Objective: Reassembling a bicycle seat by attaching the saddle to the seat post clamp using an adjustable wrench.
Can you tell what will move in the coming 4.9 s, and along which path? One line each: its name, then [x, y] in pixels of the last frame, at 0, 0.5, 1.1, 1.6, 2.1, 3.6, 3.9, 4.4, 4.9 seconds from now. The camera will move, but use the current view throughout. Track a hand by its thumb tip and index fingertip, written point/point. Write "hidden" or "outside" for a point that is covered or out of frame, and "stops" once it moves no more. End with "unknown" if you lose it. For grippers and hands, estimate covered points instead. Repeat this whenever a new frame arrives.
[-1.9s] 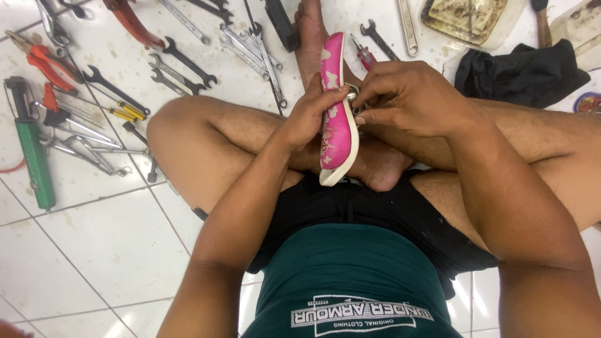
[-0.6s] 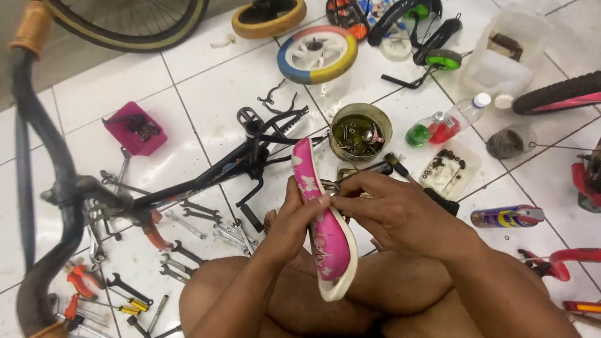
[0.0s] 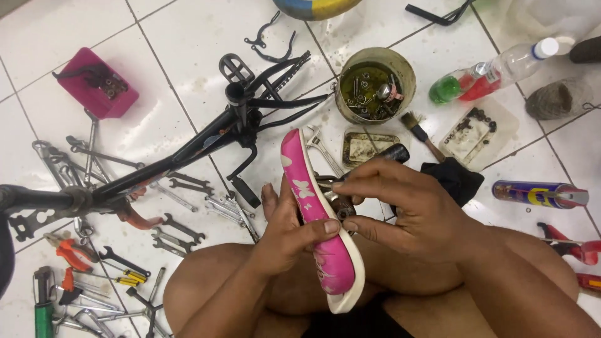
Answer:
left hand: [332, 224]/[312, 166] [337, 231]/[320, 170] [333, 217]/[321, 171] [328, 205]/[319, 172] [332, 208]/[321, 174] [330, 218]/[326, 175] [329, 221]/[327, 178] [331, 207]/[327, 186] [332, 206]/[328, 183]
right hand: [353, 229]/[338, 191] [364, 233]/[344, 225] [369, 208]/[360, 191] [365, 215]/[345, 205] [363, 219]/[349, 209] [365, 227]/[345, 214] [365, 230]/[346, 216] [354, 230]/[340, 216] [358, 230]/[343, 219]

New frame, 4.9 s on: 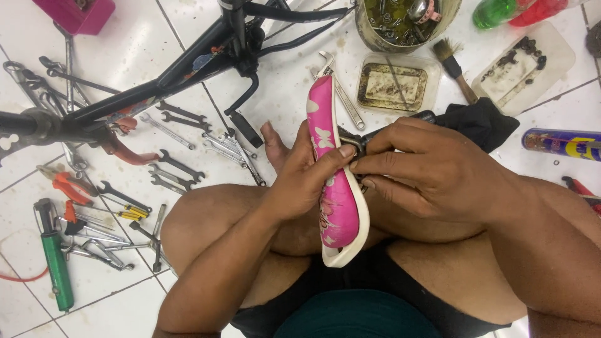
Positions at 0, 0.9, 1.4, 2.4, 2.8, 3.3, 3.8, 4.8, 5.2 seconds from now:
pink and white bicycle saddle with black post: [336, 171] [336, 170] [334, 171] [331, 163] [301, 155] [302, 169] [304, 166] [310, 167] [323, 175]
left hand: [343, 152]/[340, 123] [343, 150]/[338, 124] [341, 150]/[336, 136] [335, 143]/[334, 122] [278, 120]/[294, 127] [282, 133]/[322, 117] [294, 135]/[331, 126] [297, 133]/[304, 130] [321, 173]/[334, 133]
right hand: [374, 182]/[357, 169] [373, 182]/[357, 168] [366, 182]/[367, 172] [373, 171]/[375, 151] [457, 163]/[445, 162] [334, 198]/[335, 140] [407, 189]/[367, 83] [368, 173]/[360, 156] [377, 148]/[361, 146]

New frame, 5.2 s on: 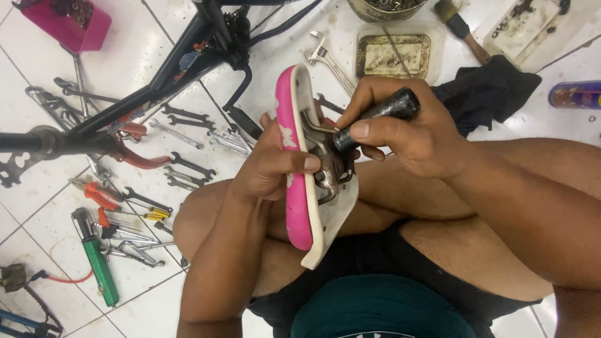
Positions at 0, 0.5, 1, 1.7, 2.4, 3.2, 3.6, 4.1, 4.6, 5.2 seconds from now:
pink and white bicycle saddle with black post: [312, 167] [307, 178] [284, 185] [287, 168] [307, 158] [305, 155] [296, 147] [294, 150] [284, 155] [276, 169]
left hand: [310, 165]/[322, 120] [293, 158]/[303, 112] [267, 146]/[318, 125] [257, 111]/[294, 101] [271, 104]/[281, 108] [266, 102]/[281, 110] [264, 109]/[277, 117] [268, 130]/[301, 101] [258, 154]/[288, 101] [228, 170]/[273, 118]
right hand: [360, 132]/[346, 131] [353, 145]/[341, 95] [324, 199]/[309, 147] [337, 141]/[323, 115] [342, 129]/[332, 107] [346, 123]/[334, 100] [336, 117]/[334, 104] [324, 152]/[331, 142] [316, 165]/[323, 149] [330, 160]/[322, 139]

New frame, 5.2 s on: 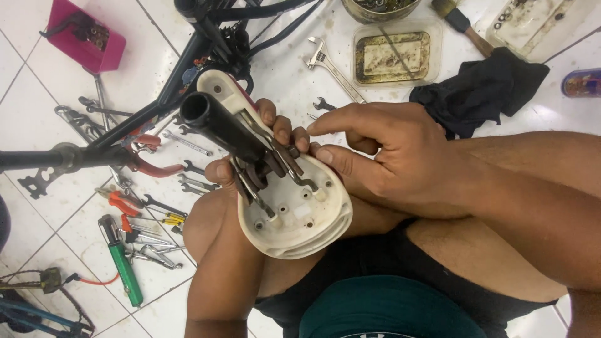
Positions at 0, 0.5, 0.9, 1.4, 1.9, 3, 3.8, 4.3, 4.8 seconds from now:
pink and white bicycle saddle with black post: [274, 169] [281, 170] [281, 170] [283, 166] [281, 154] [297, 150] [307, 141] [310, 144] [311, 145]
left hand: [227, 173]/[267, 118] [241, 163]/[278, 112] [259, 144]/[279, 114] [254, 153]/[282, 101] [258, 153]/[288, 106] [306, 143]/[303, 124] [307, 133]/[290, 107] [299, 120]/[295, 99] [301, 119]/[303, 105]
right hand: [327, 156]/[317, 135] [311, 159]/[308, 150] [308, 149]/[308, 141] [310, 144]/[310, 146] [321, 132]/[308, 118] [334, 154]/[343, 135] [332, 133]/[332, 112] [332, 131]/[334, 121] [365, 120]/[353, 99]

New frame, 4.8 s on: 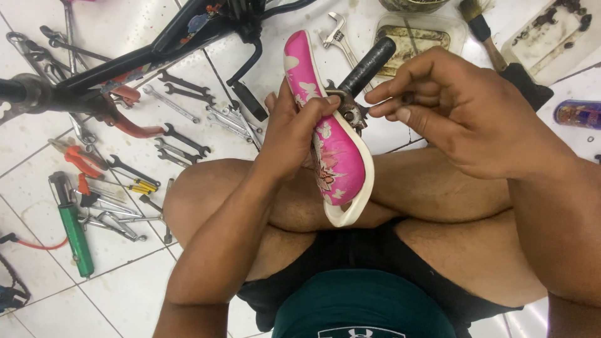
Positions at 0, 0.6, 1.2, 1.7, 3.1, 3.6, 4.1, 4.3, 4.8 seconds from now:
pink and white bicycle saddle with black post: [331, 131] [326, 130] [322, 132] [332, 134] [339, 136] [343, 137] [343, 139] stops
small metal nut: [364, 113] [377, 94] [391, 75] [353, 120] hidden hidden hidden hidden hidden
left hand: [329, 102]/[328, 88] [326, 102]/[322, 87] [320, 102]/[318, 84] [333, 106]/[330, 90] [344, 110]/[334, 95] [348, 109]/[334, 96] [347, 108]/[340, 104] [348, 112]/[339, 104] [342, 113]/[344, 107]
right hand: [403, 115]/[399, 91] [397, 81]/[392, 68] [411, 73]/[377, 66] [376, 130]/[358, 116] [379, 138]/[372, 120] [389, 134]/[376, 118] [394, 143]/[373, 115] [393, 139]/[375, 123] [393, 143]/[370, 129]

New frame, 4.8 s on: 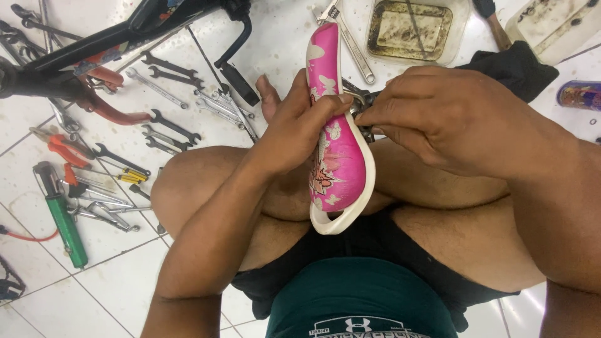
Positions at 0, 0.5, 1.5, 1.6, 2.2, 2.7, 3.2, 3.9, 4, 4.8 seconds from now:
left hand: [338, 97]/[339, 91] [339, 90]/[341, 102] [339, 94]/[333, 90] [352, 106]/[333, 76] [340, 119]/[331, 77] [337, 118]/[338, 88] [342, 125]/[343, 97] [340, 122]/[341, 92] [338, 123]/[338, 92] [337, 116]/[329, 83]
right hand: [391, 130]/[367, 114] [382, 130]/[370, 110] [382, 137]/[365, 117] [387, 131]/[369, 115] [387, 135]/[362, 114] [372, 141]/[359, 107] [374, 142]/[373, 123] [377, 142]/[381, 121] [381, 146]/[365, 109] [369, 136]/[369, 118]

